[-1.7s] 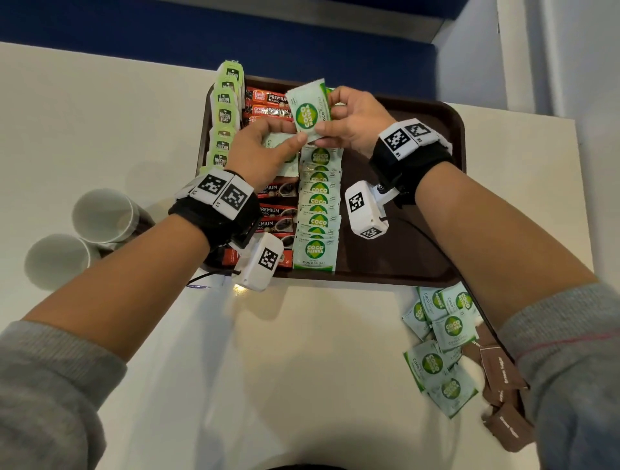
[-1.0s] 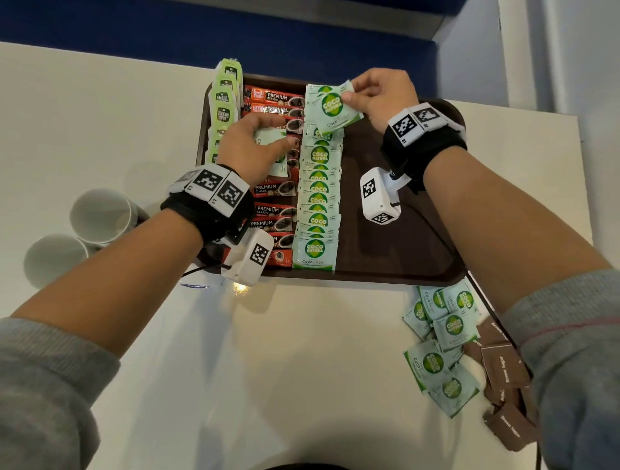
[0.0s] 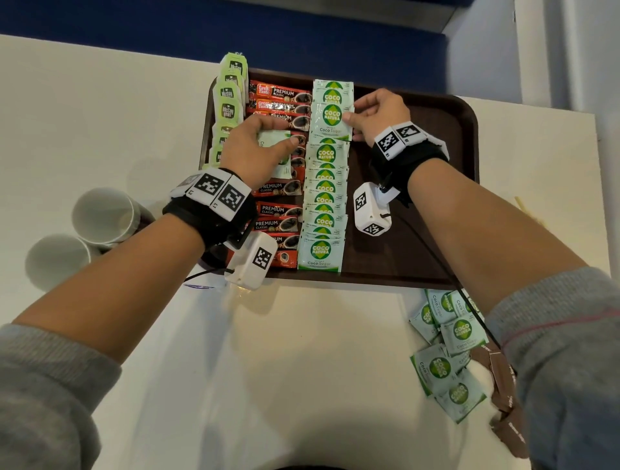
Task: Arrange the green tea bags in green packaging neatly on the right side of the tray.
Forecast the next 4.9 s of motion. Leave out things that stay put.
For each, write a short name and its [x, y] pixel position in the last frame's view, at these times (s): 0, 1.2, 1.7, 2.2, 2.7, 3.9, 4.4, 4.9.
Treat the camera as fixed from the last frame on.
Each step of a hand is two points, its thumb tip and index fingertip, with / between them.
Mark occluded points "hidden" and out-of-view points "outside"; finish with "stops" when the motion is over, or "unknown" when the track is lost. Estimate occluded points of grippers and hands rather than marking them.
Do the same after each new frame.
green Coco packet: [332, 118] hidden [332, 98] stops
green Coco packet: [276, 151] [317, 141] [319, 122] [331, 123] [331, 123] hidden [333, 122] [333, 122]
green Coco packet: hidden [294, 164] [291, 156] [283, 152] [283, 153] [320, 124] [327, 141] [331, 152]
left hand: [298, 136]/[286, 126] [313, 135]/[302, 133] [298, 126]/[292, 124] [292, 131]/[285, 125] [293, 132]/[284, 126] [305, 126]/[297, 114] [316, 135]/[307, 115] [318, 145]/[311, 122]
right hand: [342, 114]/[356, 108] [315, 135]/[307, 88] [334, 120]/[331, 110] [344, 113]/[341, 105] [347, 118]/[346, 103] [333, 119]/[338, 128] [337, 140]/[350, 130] [337, 150]/[354, 136]

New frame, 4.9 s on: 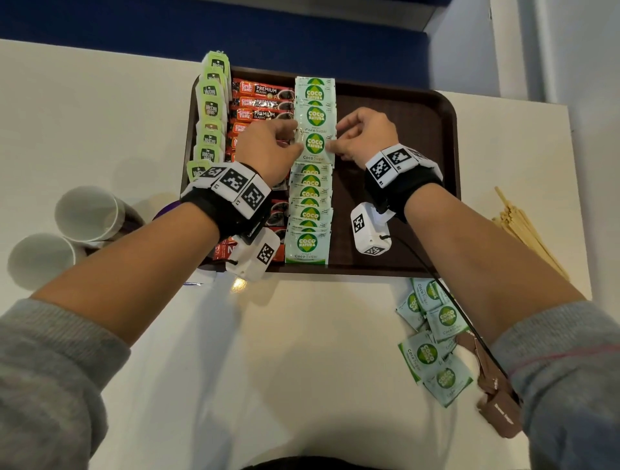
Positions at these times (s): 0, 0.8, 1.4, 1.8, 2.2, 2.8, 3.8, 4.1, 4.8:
bunch of green Coco packets: [434, 335] [434, 335] [434, 335] [434, 345] [426, 342] [422, 332] [422, 298] [404, 287] [324, 233]
left hand: [301, 139]/[294, 117] [311, 155]/[296, 125] [414, 340]/[412, 293] [427, 356]/[433, 289] [418, 348]/[404, 303] [418, 351]/[405, 309] [394, 354]/[387, 300] [396, 317]/[375, 288] [318, 215]/[319, 212]
right hand: [320, 145]/[336, 130] [334, 155]/[342, 141] [441, 339]/[442, 285] [439, 385]/[442, 287] [430, 373]/[428, 306] [424, 349]/[422, 312] [431, 308]/[434, 280] [413, 289]/[420, 261] [323, 239]/[323, 203]

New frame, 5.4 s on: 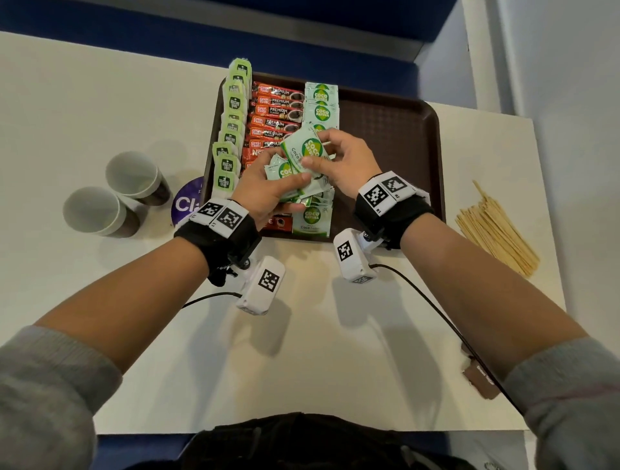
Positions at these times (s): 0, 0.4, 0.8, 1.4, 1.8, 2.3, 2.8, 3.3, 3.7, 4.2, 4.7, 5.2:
bunch of green Coco packets: [294, 172] [283, 161] [276, 149] [271, 149] [272, 150] [275, 151] [269, 148] [269, 147] [269, 148] [269, 149] [274, 153] [279, 159]
green Coco packet: [307, 149] [331, 135] [331, 138] [319, 145] [318, 146] hidden hidden hidden [317, 136] stops
green Coco packet: hidden [296, 156] [289, 142] [284, 140] [284, 142] [289, 143] [301, 141] [313, 131] [318, 153] [317, 151] [317, 144] [317, 144]
green Coco packet: hidden hidden hidden hidden hidden hidden [268, 145] [268, 144] [266, 147] [267, 148] [271, 151] [285, 159]
left hand: [309, 175]/[294, 154] [298, 161]/[281, 145] [288, 149]/[271, 133] [284, 149]/[268, 132] [284, 150]/[267, 133] [288, 151]/[271, 135] [287, 143]/[273, 130] [281, 143]/[268, 131] [279, 145]/[266, 133] [279, 145]/[265, 133] [284, 150]/[272, 137] [303, 166]/[283, 145]
right hand: [295, 157]/[303, 143] [334, 134]/[328, 109] [340, 140]/[346, 115] [330, 144]/[334, 135] [329, 147]/[338, 135] [290, 147]/[301, 147] [309, 140]/[302, 127] [324, 137]/[324, 125] [333, 154]/[328, 143] [329, 152]/[329, 140] [311, 130]/[317, 134] [287, 159]/[295, 153]

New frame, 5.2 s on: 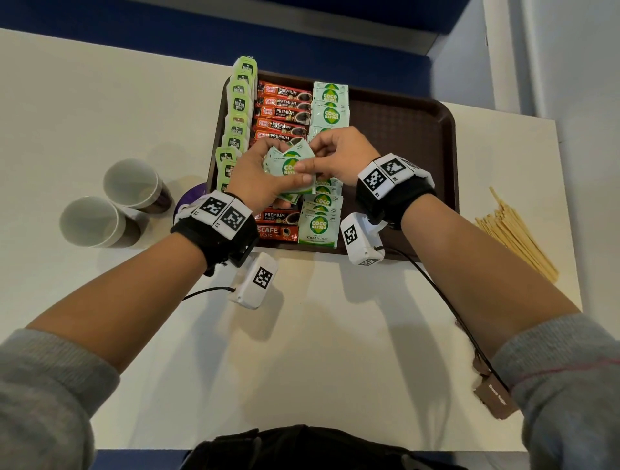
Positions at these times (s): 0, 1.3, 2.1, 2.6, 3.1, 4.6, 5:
bunch of green Coco packets: [286, 169] [276, 164] [283, 172] [279, 175] [276, 172] [283, 177] [277, 181]
green Coco packet: [292, 168] [328, 170] hidden hidden hidden hidden hidden
green Coco packet: hidden [279, 162] [294, 170] [313, 166] [328, 172] hidden hidden
green Coco packet: hidden hidden hidden [278, 172] [275, 170] [286, 177] [297, 176]
left hand: [311, 175]/[290, 153] [280, 153]/[269, 150] [298, 163]/[284, 157] [296, 163]/[285, 158] [289, 157]/[278, 152] [302, 172]/[285, 153] [292, 158]/[280, 158]
right hand: [293, 167]/[302, 161] [342, 166]/[341, 159] [300, 153]/[306, 154] [318, 159]/[329, 154] [340, 167]/[346, 166] [293, 163]/[301, 166] [307, 183]/[306, 165]

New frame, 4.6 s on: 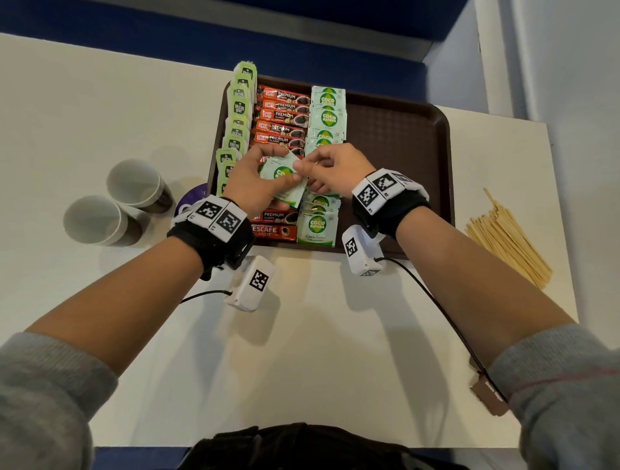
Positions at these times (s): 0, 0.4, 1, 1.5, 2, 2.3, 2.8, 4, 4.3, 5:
green Coco packet: [285, 176] [295, 174] [328, 186] [323, 188] [323, 182] stops
green Coco packet: hidden hidden [274, 179] [275, 179] [277, 180] [283, 184] [297, 174] [322, 193] [321, 197] [327, 205]
green Coco packet: hidden hidden hidden hidden hidden hidden hidden [276, 176] [278, 175] [305, 177]
left hand: [301, 172]/[285, 154] [291, 159]/[280, 159] [278, 162]/[272, 157] [279, 164]/[274, 156] [286, 168]/[278, 157] [302, 181]/[285, 159] [298, 175]/[289, 167] [276, 172]/[267, 150] [278, 172]/[270, 150] [308, 182]/[298, 169]
right hand: [292, 163]/[300, 167] [306, 183]/[305, 165] [339, 180]/[341, 177] [336, 186]/[338, 176] [327, 171]/[335, 166] [295, 167]/[303, 168] [312, 169]/[316, 164] [333, 196]/[338, 178] [330, 196]/[338, 179] [310, 173]/[319, 165]

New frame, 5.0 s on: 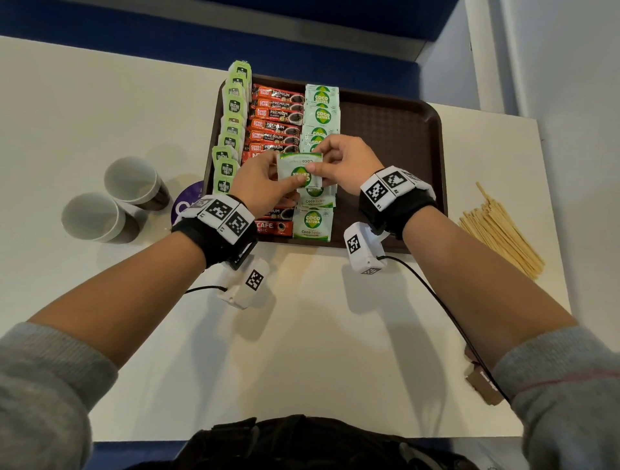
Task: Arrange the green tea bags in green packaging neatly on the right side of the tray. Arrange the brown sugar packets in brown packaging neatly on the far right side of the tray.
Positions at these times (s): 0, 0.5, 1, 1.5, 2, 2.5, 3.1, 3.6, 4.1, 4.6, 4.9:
green Coco packet: [299, 172] [301, 187] [314, 182] [316, 192] stops
bunch of brown sugar packets: [475, 365] [475, 365] [475, 365] [475, 365] [475, 365] [475, 365] [475, 365] [537, 354] [522, 345] [516, 328] [499, 308]
left hand: [302, 177]/[292, 165] [307, 177]/[297, 152] [304, 177]/[297, 159] [301, 184]/[299, 174] [296, 188]/[296, 175] [325, 193]/[306, 162] [450, 316]/[440, 268] [496, 339]/[470, 276] [480, 332]/[464, 288] [458, 301]/[454, 289] [433, 262]/[432, 253]
right hand: [304, 168]/[313, 160] [304, 171]/[308, 166] [324, 177]/[321, 167] [327, 188]/[327, 178] [325, 191]/[328, 179] [341, 194]/[345, 176] [473, 310]/[491, 267] [486, 367]/[519, 303] [471, 344]/[487, 299] [473, 297]/[485, 282] [445, 271]/[447, 256]

